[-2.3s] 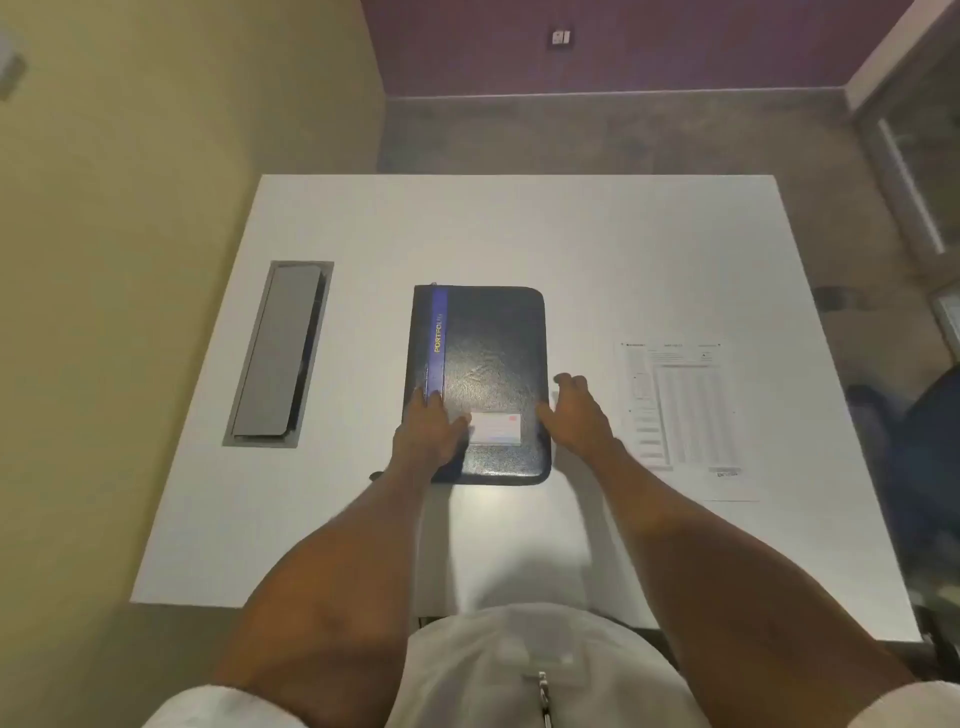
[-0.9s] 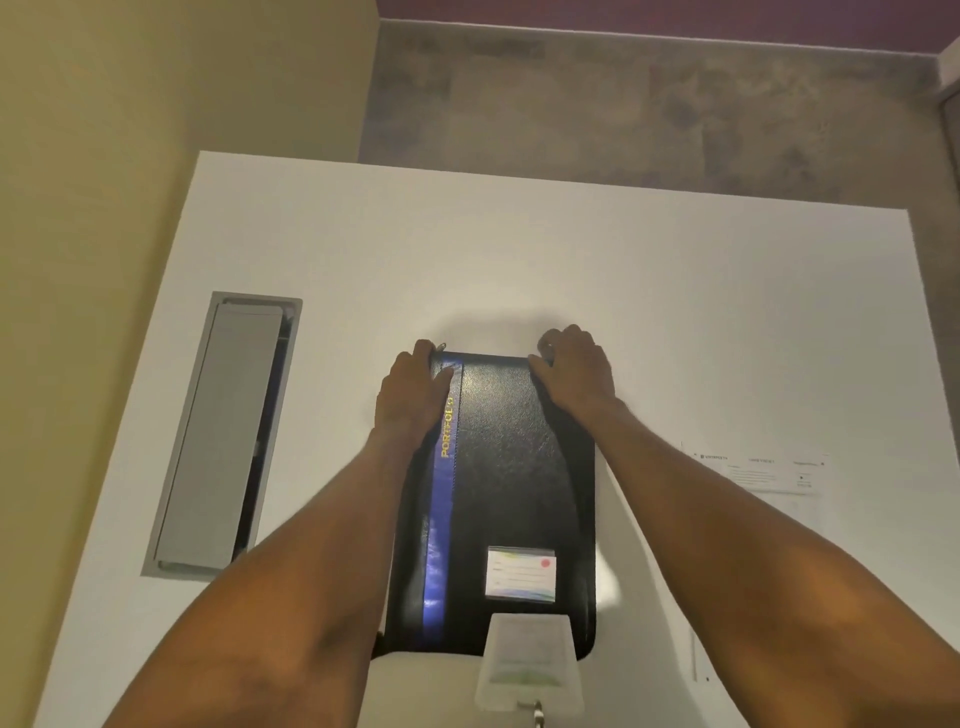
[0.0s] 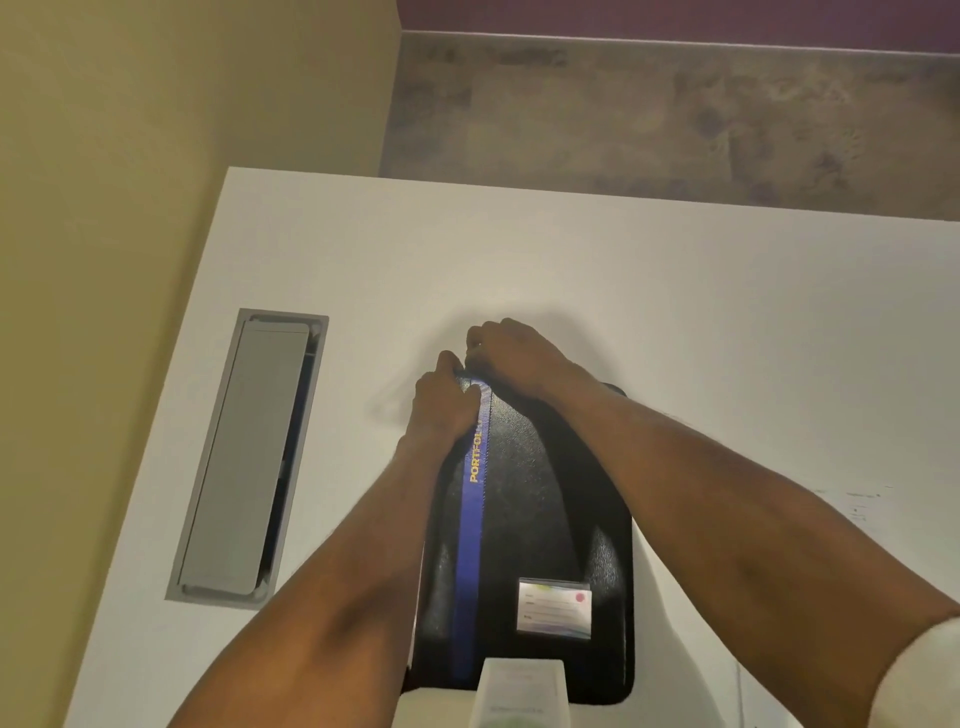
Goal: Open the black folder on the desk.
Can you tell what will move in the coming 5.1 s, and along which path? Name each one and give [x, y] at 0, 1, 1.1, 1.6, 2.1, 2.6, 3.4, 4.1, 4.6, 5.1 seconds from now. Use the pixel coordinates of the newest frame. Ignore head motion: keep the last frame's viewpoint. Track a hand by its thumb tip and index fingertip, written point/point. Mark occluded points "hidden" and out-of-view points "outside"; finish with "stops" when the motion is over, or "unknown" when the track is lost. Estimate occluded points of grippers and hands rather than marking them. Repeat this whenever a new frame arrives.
black zip portfolio folder with blue stripe: [525, 537] [528, 535] [527, 535] [529, 534] [530, 540] [535, 548] [537, 542] [537, 545] [542, 547] [532, 562]
left hand: [471, 389]/[462, 376] [462, 384]/[464, 376] [461, 384]/[464, 376] [461, 388]/[462, 382] [460, 394]/[463, 384] [600, 706]/[592, 566] [561, 722]/[566, 629] [559, 725]/[564, 634] [565, 722]/[575, 640] outside/[528, 703]
right hand: [479, 371]/[480, 376] [537, 373]/[532, 373] [560, 376]/[555, 375] [643, 418]/[639, 419] [654, 514]/[643, 512] [662, 529]/[650, 530] [665, 622]/[652, 622] outside unknown

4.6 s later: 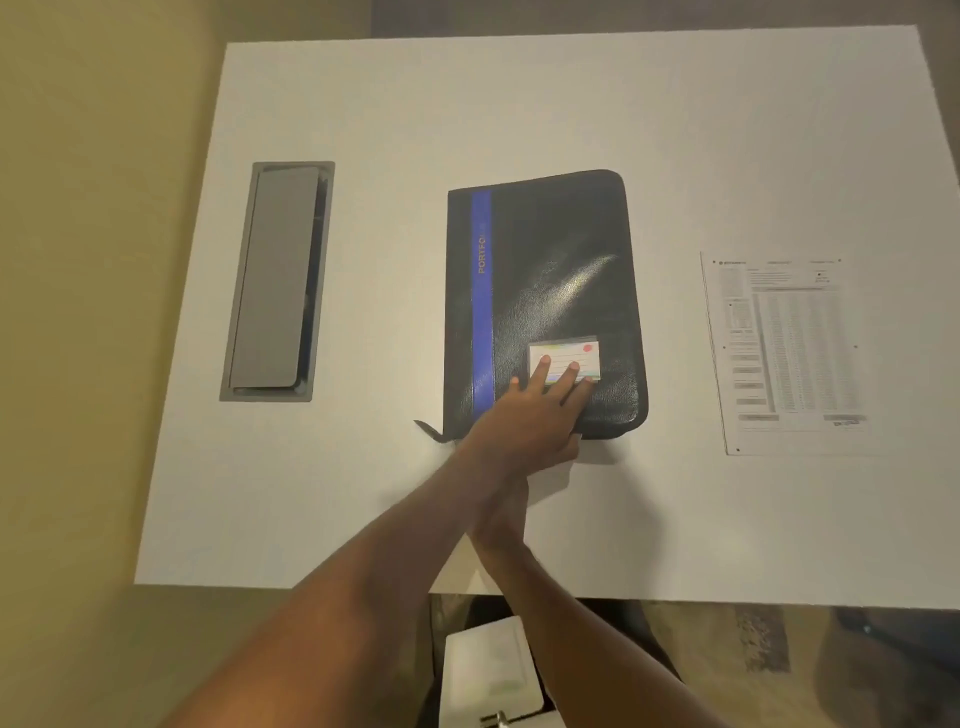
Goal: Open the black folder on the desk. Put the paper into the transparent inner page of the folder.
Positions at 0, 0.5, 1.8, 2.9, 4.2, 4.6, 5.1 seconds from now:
black zip portfolio folder with blue stripe: [542, 305] [532, 299] [434, 322] stops
printed white paper sheets: [790, 350] [790, 350] [790, 350] [790, 350] [794, 342] [800, 347] [840, 291]
left hand: [571, 432]/[576, 375] [529, 427]/[537, 390] [320, 438]/[334, 451] [688, 325]/[653, 299] [746, 323]/[713, 322] [738, 325]/[752, 303] [771, 254]/[767, 235]

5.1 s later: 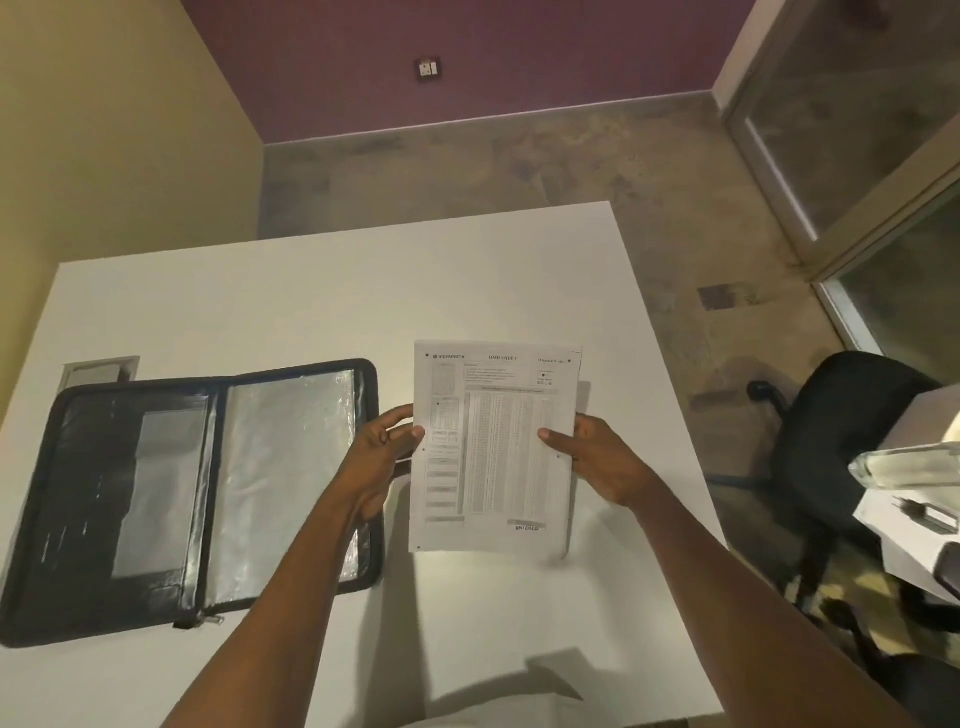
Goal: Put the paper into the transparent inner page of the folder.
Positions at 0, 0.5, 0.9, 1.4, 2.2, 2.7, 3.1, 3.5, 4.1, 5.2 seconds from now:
printed white paper sheets: [495, 447] [489, 424] [493, 429] [495, 429] [451, 462] [333, 470] [299, 426] [314, 390] [319, 350] [253, 255]
left hand: [427, 428]/[433, 408] [458, 429]/[457, 405] [462, 433]/[455, 411] [465, 442]/[455, 421] [394, 468]/[409, 455] [277, 478]/[294, 462] [229, 437]/[231, 433] [220, 391]/[220, 398] [225, 388]/[229, 396] [243, 388]/[244, 394]
right hand: [539, 434]/[531, 415] [530, 415]/[524, 401] [521, 436]/[526, 414] [521, 438]/[528, 420] [468, 463]/[475, 429] [375, 456]/[377, 437] [336, 417]/[332, 401] [346, 382]/[346, 377] [349, 346]/[352, 340] [293, 258]/[299, 246]

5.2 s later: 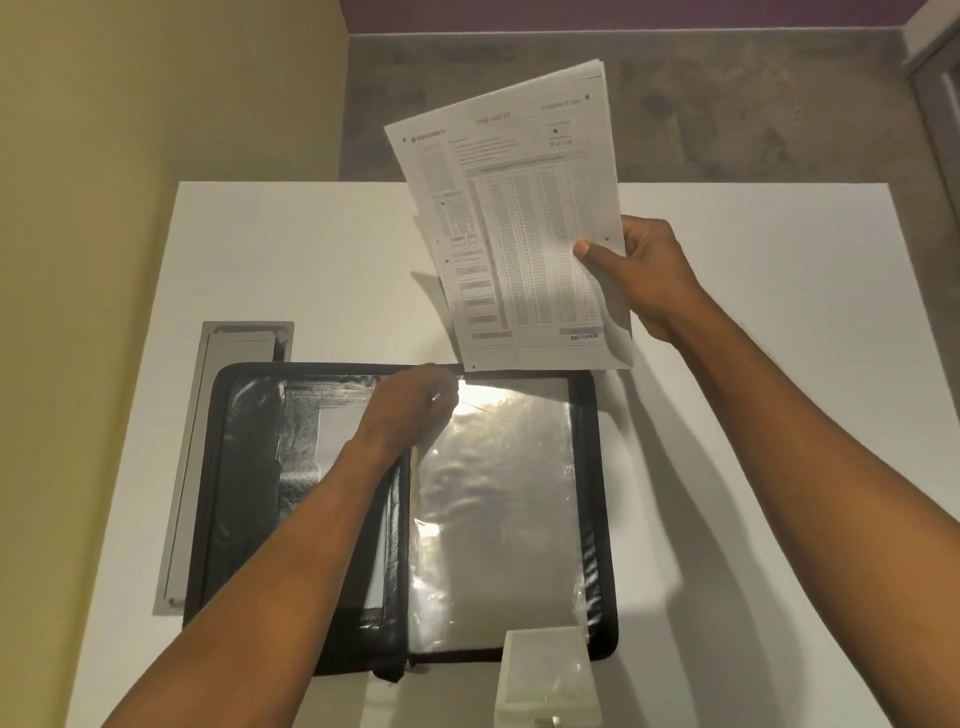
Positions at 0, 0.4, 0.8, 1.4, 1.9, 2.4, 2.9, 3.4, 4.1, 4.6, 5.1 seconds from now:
printed white paper sheets: [522, 233] [467, 257] [457, 277] [464, 298] [460, 305] [474, 322] [482, 335] [492, 343] [492, 369] [492, 423] [492, 434]
left hand: [450, 394]/[450, 402] [450, 403]/[449, 400] [459, 399]/[464, 387] [547, 392]/[541, 388] [545, 396]/[556, 399] [566, 386]/[564, 390] [565, 376]/[567, 382] [560, 377]/[560, 386] [557, 374]/[567, 390] [569, 386]/[569, 394] [550, 379]/[568, 370]
right hand: [580, 245]/[575, 223] [521, 250]/[513, 246] [508, 273]/[498, 264] [507, 297]/[504, 288] [499, 298]/[498, 291] [509, 307]/[508, 305] [517, 322]/[516, 320] [551, 345]/[549, 341] [557, 318]/[556, 314] [566, 367]/[569, 362] [569, 331]/[547, 333]

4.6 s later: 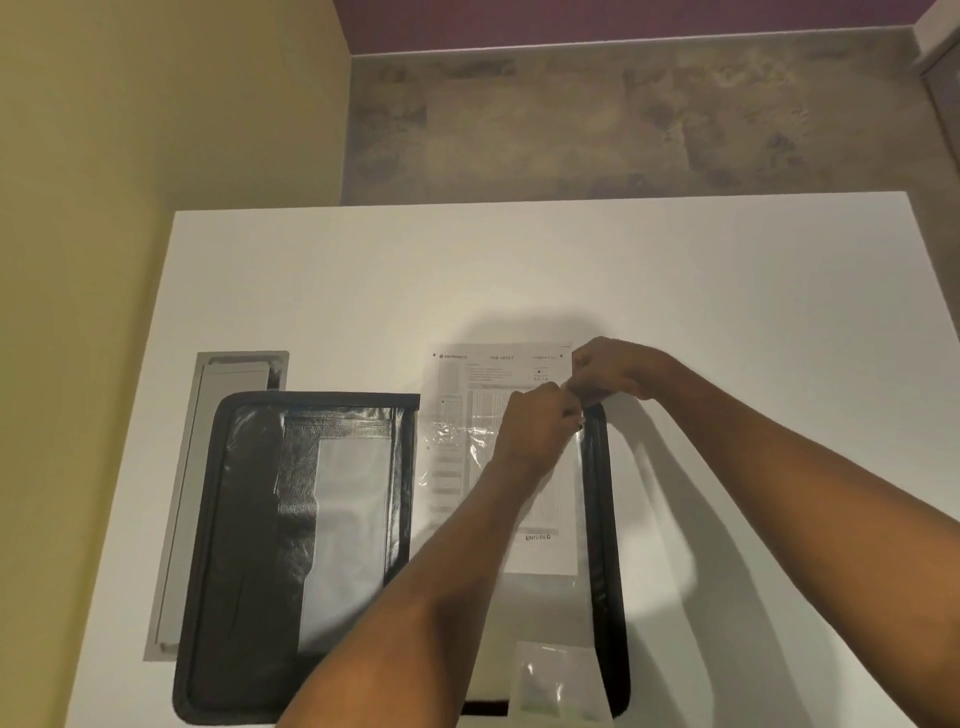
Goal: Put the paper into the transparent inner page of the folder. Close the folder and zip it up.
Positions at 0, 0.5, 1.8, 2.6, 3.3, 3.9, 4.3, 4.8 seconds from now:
black zip portfolio folder with blue stripe: [402, 543] [402, 543] [402, 543] [402, 543] [406, 550] [439, 566] [450, 595] [546, 662]
printed white paper sheets: [495, 455] [495, 467] [501, 561] [527, 591] stops
left hand: [575, 416]/[576, 423] [555, 408]/[573, 398] [491, 413]/[499, 397] [486, 511]/[494, 482] [262, 504]/[219, 480] [231, 517]/[218, 520] [230, 525]/[235, 515] [438, 539]/[441, 529]
right hand: [571, 395]/[575, 389] [574, 357]/[551, 359] [568, 427]/[567, 440] [544, 522]/[541, 495] [539, 661]/[563, 602] [592, 676]/[617, 616] [594, 699]/[625, 635] outside/[456, 702]

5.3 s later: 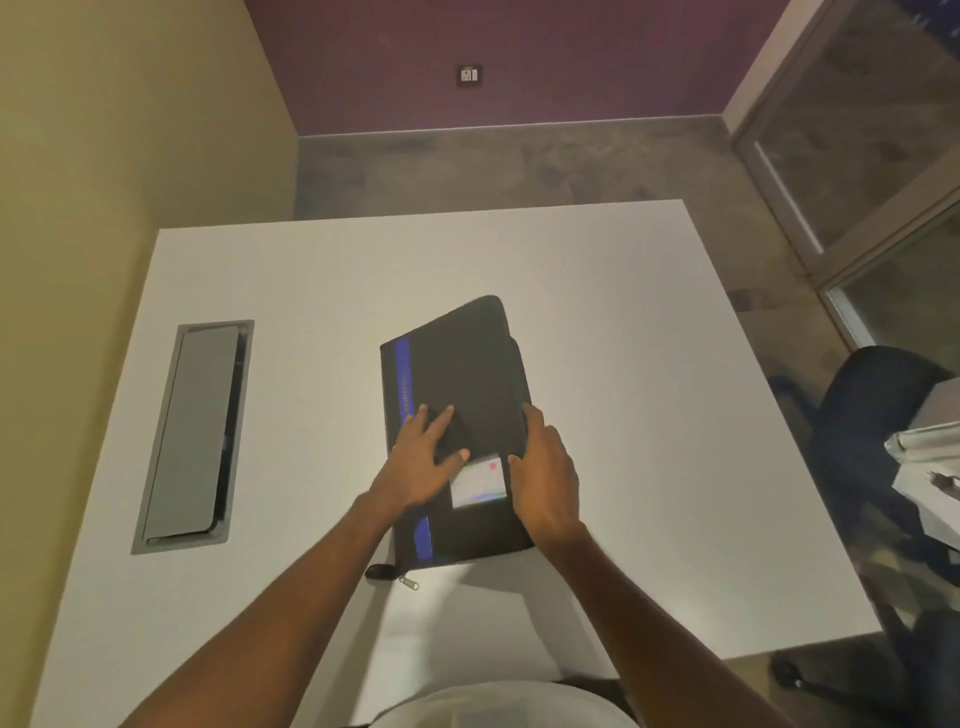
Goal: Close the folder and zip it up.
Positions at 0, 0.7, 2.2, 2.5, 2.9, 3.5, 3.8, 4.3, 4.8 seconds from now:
left hand: [465, 449]/[446, 406] [486, 473]/[464, 425] [387, 582]/[396, 603] [388, 580]/[394, 589] [387, 585]/[394, 596] [516, 547]/[518, 490] [515, 544]/[518, 496] [513, 537]/[520, 490] [505, 537]/[514, 491]
right hand: [513, 451]/[528, 405] [534, 466]/[538, 432] [430, 576]/[428, 581] [460, 575]/[460, 585] [536, 562]/[538, 570] [532, 562]/[535, 563] [544, 552]/[547, 556] [524, 557]/[523, 546] [568, 540]/[572, 540]

